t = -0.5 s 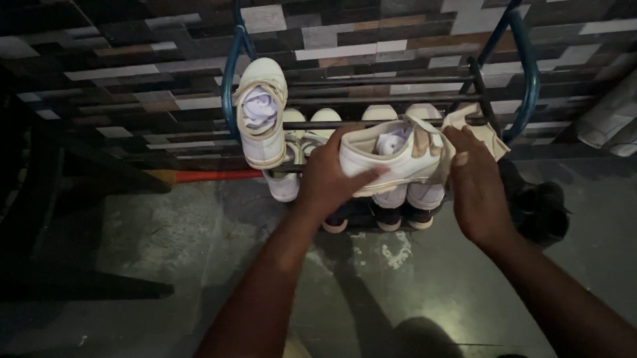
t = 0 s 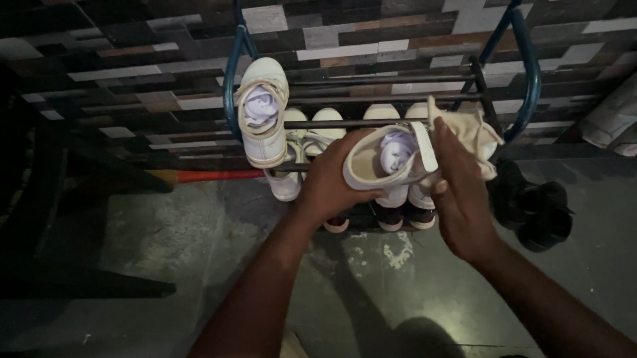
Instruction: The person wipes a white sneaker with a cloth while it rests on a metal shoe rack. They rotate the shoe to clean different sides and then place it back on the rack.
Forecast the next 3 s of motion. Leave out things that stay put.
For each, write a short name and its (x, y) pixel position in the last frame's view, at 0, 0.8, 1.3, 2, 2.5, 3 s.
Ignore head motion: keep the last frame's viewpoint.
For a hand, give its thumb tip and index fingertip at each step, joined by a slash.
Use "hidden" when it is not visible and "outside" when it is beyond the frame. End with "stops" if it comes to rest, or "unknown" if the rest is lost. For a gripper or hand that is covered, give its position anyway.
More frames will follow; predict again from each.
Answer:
white sneaker with velcro strap: (418, 154) (423, 155) (424, 161) (420, 151) (437, 167) (430, 155)
beige cloth: (468, 137) (508, 149) (434, 147) (445, 147) (502, 143) (540, 136)
left hand: (386, 196)/(373, 128) (378, 193)/(374, 132) (384, 184)/(390, 133) (392, 176)/(362, 131) (411, 201)/(382, 119) (391, 179)/(356, 109)
right hand: (437, 181)/(443, 126) (508, 152)/(505, 124) (423, 182)/(433, 127) (444, 172)/(444, 127) (505, 153)/(484, 146) (557, 159)/(532, 132)

